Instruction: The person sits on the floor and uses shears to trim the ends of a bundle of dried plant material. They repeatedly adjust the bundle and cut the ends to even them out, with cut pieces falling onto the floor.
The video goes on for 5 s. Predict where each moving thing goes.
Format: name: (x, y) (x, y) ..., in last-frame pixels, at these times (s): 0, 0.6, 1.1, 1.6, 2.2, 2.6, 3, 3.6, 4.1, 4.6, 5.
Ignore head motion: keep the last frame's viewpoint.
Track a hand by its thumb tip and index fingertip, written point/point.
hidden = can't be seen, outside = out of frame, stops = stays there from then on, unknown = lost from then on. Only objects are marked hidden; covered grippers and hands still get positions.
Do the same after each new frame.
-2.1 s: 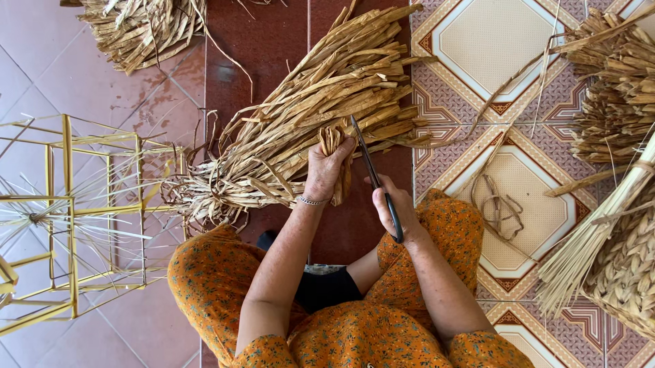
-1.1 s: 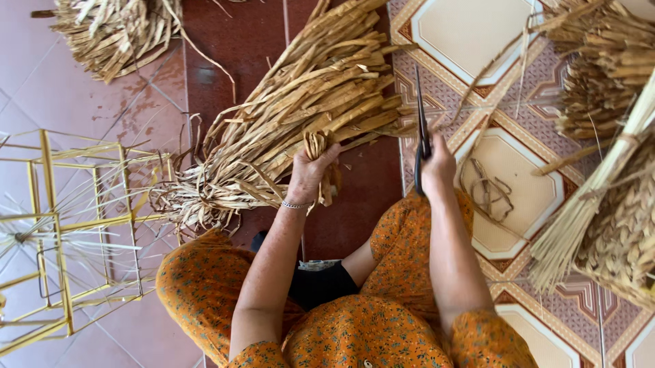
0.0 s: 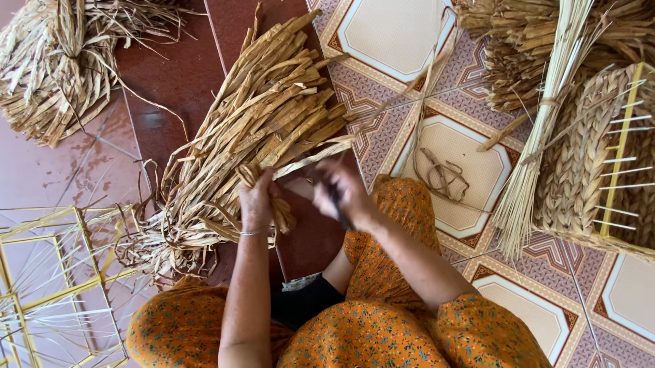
black-handled shears: (332, 194) (378, 136) (376, 146) (373, 164) (335, 200) (328, 206) (326, 205) (358, 164) (418, 119) (406, 100) (325, 160)
small bunch of dried plant strips: (264, 192) (306, 198) (311, 205) (295, 199) (274, 196) (279, 198) (280, 198) (282, 197) (288, 192) (296, 193) (275, 197)
long thin dried plant strip: (424, 102) (424, 102) (424, 102) (424, 102) (424, 102) (424, 102) (424, 102) (424, 102) (424, 102) (376, 85) (286, 137)
flat dried plant strip: (312, 156) (325, 160) (329, 147) (342, 205) (309, 231) (304, 239) (306, 241) (309, 237) (307, 241) hidden hidden
left hand: (271, 170)/(269, 176) (328, 185)/(316, 194) (339, 196)/(334, 189) (315, 189)/(320, 193) (289, 181)/(292, 177) (296, 185)/(299, 184) (299, 185)/(301, 188) (298, 183)/(301, 183) (309, 184)/(304, 181) (319, 187)/(317, 191) (290, 179)/(291, 172)
right hand: (319, 199)/(317, 172) (359, 146)/(370, 127) (361, 150)/(369, 142) (346, 196)/(356, 166) (332, 220)/(329, 192) (326, 220)/(324, 199) (327, 219)/(325, 203) (346, 180)/(350, 168) (412, 132)/(421, 126) (387, 132)/(391, 107) (313, 194)/(314, 168)

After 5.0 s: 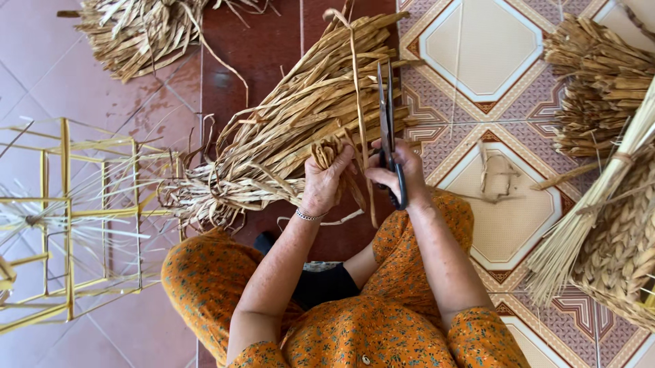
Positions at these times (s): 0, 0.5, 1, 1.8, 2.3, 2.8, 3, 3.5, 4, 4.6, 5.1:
black-handled shears: (388, 141) (430, 135) (402, 155) (366, 231) (355, 213) (355, 207) (348, 208) (358, 199) (358, 148) (388, 165) (411, 162)
small bunch of dried plant strips: (330, 164) (324, 171) (289, 157) (173, 162) (155, 182) (119, 202) (121, 207) (108, 221) (26, 225) (259, 156) (322, 155)
long thin dried plant strip: (359, 107) (388, 144) hidden hidden hidden hidden hidden hidden hidden hidden hidden
left hand: (349, 150)/(351, 144) (339, 164)/(340, 149) (293, 133)/(308, 126) (101, 139)/(116, 134) (77, 165)/(94, 163) (18, 194)/(43, 195) (22, 199)/(47, 201) outside/(13, 227) outside (276, 134)/(272, 141) (344, 126)/(343, 120)
right hand: (366, 171)/(373, 147) (410, 133)/(419, 124) (386, 159)/(386, 155) (381, 226)/(350, 233) (367, 206)/(342, 220) (370, 203)/(343, 214) (366, 208)/(335, 212) (361, 198)/(348, 208) (353, 170)/(368, 137) (377, 163)/(378, 169) (409, 161)/(393, 163)

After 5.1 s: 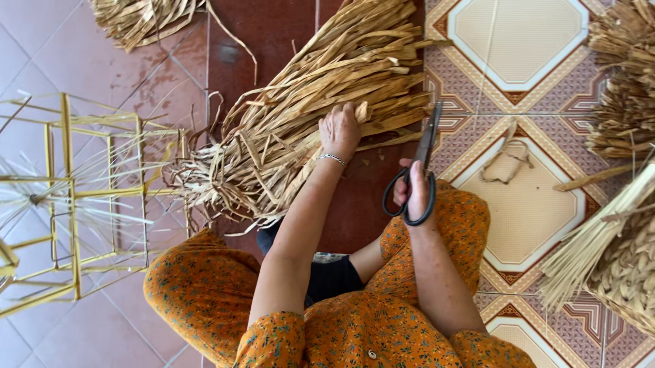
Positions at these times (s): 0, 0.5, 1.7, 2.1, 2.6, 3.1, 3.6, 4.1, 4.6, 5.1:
black-handled shears: (422, 164) (389, 169) (361, 190) (387, 173) (384, 173) (362, 185) (367, 183) (391, 169) (389, 165) (397, 150)
small bunch of dried plant strips: (327, 148) (325, 154) (316, 159) (311, 164) (314, 166) (316, 158) (318, 160) (284, 139) (310, 131) (334, 181)
left hand: (353, 119)/(352, 112) (345, 151)/(345, 150) (337, 151)/(335, 155) (327, 152)/(325, 157) (339, 145)/(333, 143) (336, 147)/(336, 143) (337, 153)/(337, 152) (292, 117)/(289, 121) (325, 120)/(309, 117) (356, 178)/(353, 168)
right hand: (421, 163)/(402, 162) (397, 177)/(380, 160) (360, 195)/(355, 189) (393, 178)/(372, 178) (385, 176)/(372, 176) (360, 191)/(358, 180) (367, 188)/(361, 188) (397, 170)/(378, 172) (384, 168)/(375, 168) (370, 167)/(382, 148)

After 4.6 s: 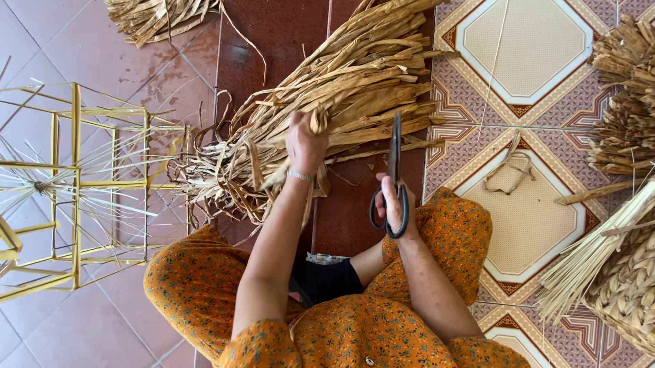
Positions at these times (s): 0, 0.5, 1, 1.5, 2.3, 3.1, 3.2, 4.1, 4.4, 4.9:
black-handled shears: (393, 176) (398, 172) (394, 179) (413, 178) (383, 199) (450, 186) (456, 186) (395, 207) (383, 211) (375, 208)
small bunch of dried plant strips: (315, 138) (338, 190) (334, 168) (339, 156) (339, 154) (346, 176) (343, 183) (335, 169) (331, 170) (331, 164)
left hand: (330, 128)/(314, 123) (360, 188)/(356, 177) (357, 156)/(357, 148) (371, 126)/(364, 120) (362, 145)/(363, 144) (377, 168)/(371, 159) (378, 168)/(375, 158) (357, 163)/(354, 155) (354, 158)/(350, 148) (350, 152)/(354, 145)
right hand: (388, 179)/(379, 177) (374, 177)/(386, 159) (369, 181)/(381, 166) (381, 179)/(388, 170) (381, 188)/(372, 178) (454, 180)/(421, 170) (461, 180)/(429, 168) (388, 187)/(383, 176) (383, 190)/(381, 180) (377, 186)/(374, 184)

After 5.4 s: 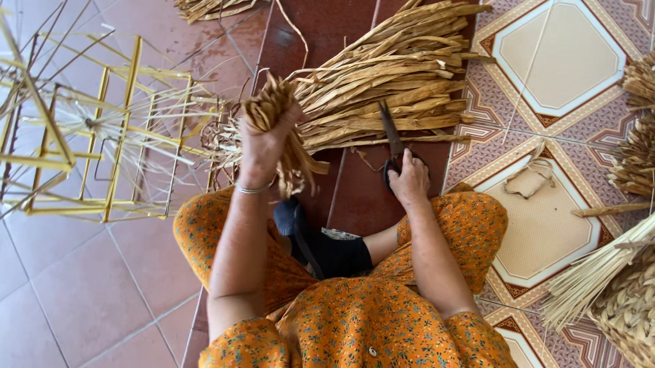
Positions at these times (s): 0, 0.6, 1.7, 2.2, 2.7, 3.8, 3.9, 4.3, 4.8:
black-handled shears: (395, 146) (378, 127) stops
small bunch of dried plant strips: (281, 128) outside (104, 117) (158, 135) (178, 123) (355, 154) (355, 158) (357, 161) (332, 157)
left hand: (296, 107)/(296, 97) outside outside/(7, 69) unknown
right hand: (388, 172)/(408, 147) (314, 164)/(293, 128) (233, 177)/(197, 59) (259, 235)/(221, 197) (363, 177)/(355, 155) (386, 131)/(384, 142) (386, 136)/(383, 145) (370, 146)/(370, 149) (350, 124)/(342, 118)

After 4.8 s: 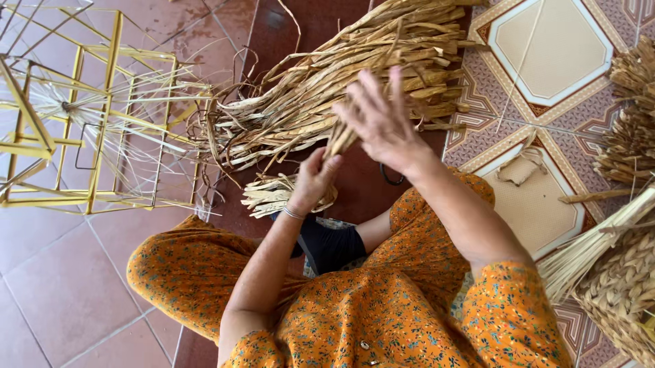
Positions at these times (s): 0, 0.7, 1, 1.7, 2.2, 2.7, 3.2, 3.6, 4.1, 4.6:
black-handled shears: (392, 172) (385, 136) (405, 142) (335, 169) (350, 161) (381, 126) (378, 131) (353, 159) (365, 194) (338, 220)
small bunch of dried plant strips: (333, 151) (270, 145) (269, 142) (286, 150) (288, 148) (295, 157) (279, 152) (262, 155) (254, 147) (245, 139)
left hand: (338, 159)/(336, 149) (278, 154)/(266, 136) (271, 149)/(260, 136) (293, 157)/(285, 137) (292, 160)/(281, 139) (292, 170)/(286, 152) (270, 167)/(268, 150) (252, 170)/(252, 157) (261, 158)/(256, 149) (246, 148)/(249, 152)
right hand: (353, 117)/(346, 111) (390, 165)/(400, 147) (400, 152)/(405, 141) (336, 202)/(346, 155) (356, 185)/(352, 159) (397, 141)/(374, 125) (399, 139)/(364, 139) (379, 158)/(345, 167) (390, 215)/(357, 189) (358, 223)/(330, 220)

